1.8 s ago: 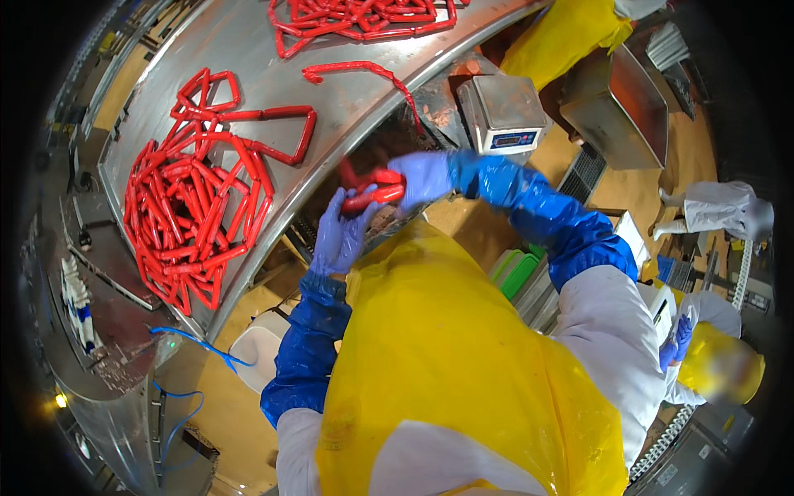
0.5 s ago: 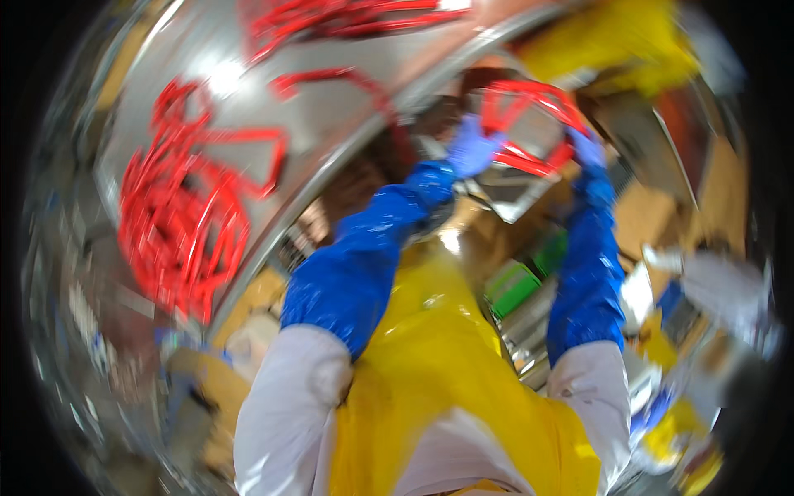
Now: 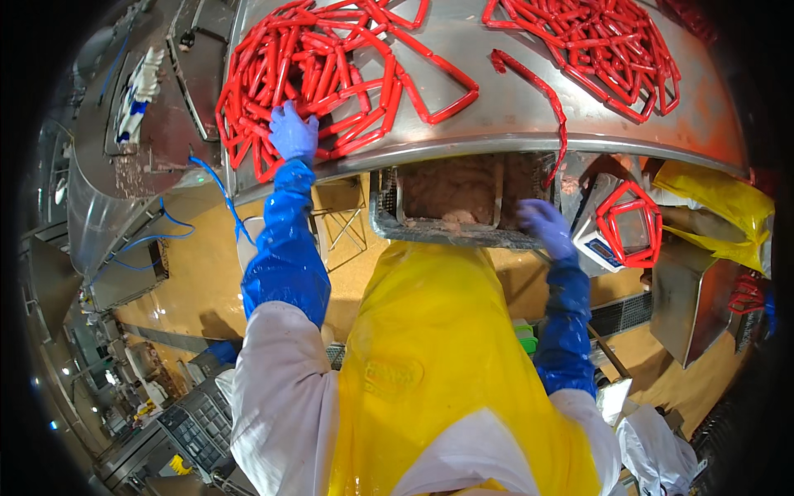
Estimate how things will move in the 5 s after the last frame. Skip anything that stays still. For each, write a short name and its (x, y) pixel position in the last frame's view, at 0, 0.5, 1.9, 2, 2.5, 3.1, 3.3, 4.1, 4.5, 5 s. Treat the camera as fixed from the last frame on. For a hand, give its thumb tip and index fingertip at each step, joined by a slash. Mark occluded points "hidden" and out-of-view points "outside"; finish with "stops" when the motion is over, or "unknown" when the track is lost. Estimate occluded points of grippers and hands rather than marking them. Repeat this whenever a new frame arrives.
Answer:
large pile of red sausage links: (301, 81) (296, 91) (286, 87) stops
looped chain of red sausages: (432, 77) (432, 77) (437, 96) (438, 99) (461, 94) (455, 98) (444, 79) (449, 85) (455, 93) (449, 106)
left hand: (317, 116)/(292, 106) (318, 125)/(308, 114) (430, 159)/(424, 142) (434, 170)/(429, 154) (415, 155)/(406, 154) (425, 124)/(427, 139) (413, 117)/(416, 111) (401, 111)/(402, 122) (390, 129)/(390, 131) (384, 153)/(391, 146)
right hand: (532, 209)/(529, 205) (388, 194)/(390, 192) (442, 109)/(445, 117) (458, 108)/(458, 114) (496, 79)/(496, 87) (438, 183)/(445, 178) (446, 152)/(447, 142) (431, 186)/(434, 182) (400, 148)/(390, 156) (416, 141)/(412, 142)

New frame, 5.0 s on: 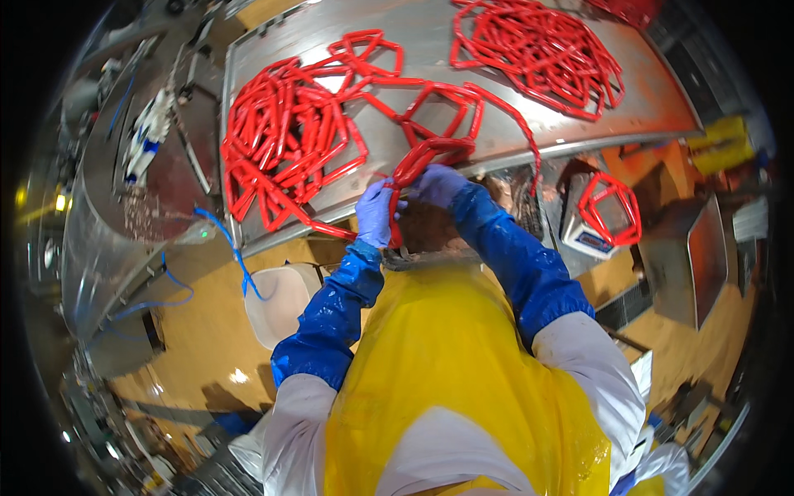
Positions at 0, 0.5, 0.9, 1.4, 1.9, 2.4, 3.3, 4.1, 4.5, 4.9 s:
large pile of red sausage links: (285, 136) (285, 136) (285, 136) (276, 145) (289, 135) (327, 92) (406, 20) stops
looped chain of red sausages: (434, 143) (378, 147) (357, 1) outside (358, 52) (390, 47) hidden hidden hidden hidden
short strand of red sausage: (516, 118) (516, 118) (516, 118) (516, 118) (518, 121) (520, 125) (531, 115) (495, 207) (478, 239) (514, 255)
left hand: (389, 188)/(393, 182) (341, 206)/(332, 198) (363, 218)/(360, 214) (197, 127)/(207, 132) (263, 150)/(231, 162) (310, 87)/(282, 94) (390, 206)/(384, 191) (218, 228)/(219, 230) (317, 212)/(316, 197) (499, 249)/(500, 245)
right hand: (415, 173)/(411, 175) (372, 96)/(377, 102) outside outside (327, 74)/(332, 55) (503, 146)/(522, 136) (549, 109)/(546, 109) (498, 202)/(495, 205) (474, 224)/(469, 225) (515, 237)/(514, 244)

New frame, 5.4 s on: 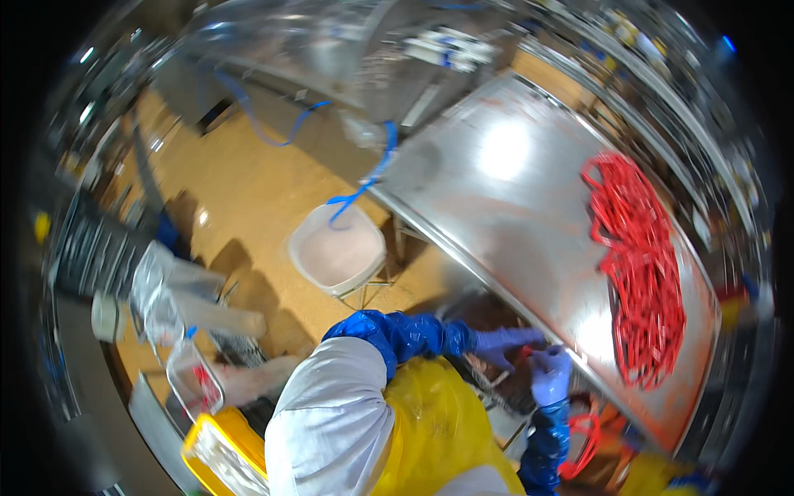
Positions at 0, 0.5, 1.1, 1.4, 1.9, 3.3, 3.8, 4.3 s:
short strand of red sausage: (528, 352) (276, 322) hidden hidden hidden hidden hidden hidden
left hand: (516, 361)/(535, 339) (298, 297)/(313, 299) (247, 348)/(242, 350) (362, 277)/(359, 277) (371, 260)/(372, 269) (400, 278)/(402, 269) (483, 216)/(479, 221) (476, 220)/(471, 200)
right hand: (535, 360)/(536, 356) (459, 321)/(460, 321) (492, 342)/(495, 342) (497, 359)/(499, 361) (443, 320)/(441, 319) (516, 189)/(518, 182) (505, 279)/(517, 267) (528, 285)/(526, 293)

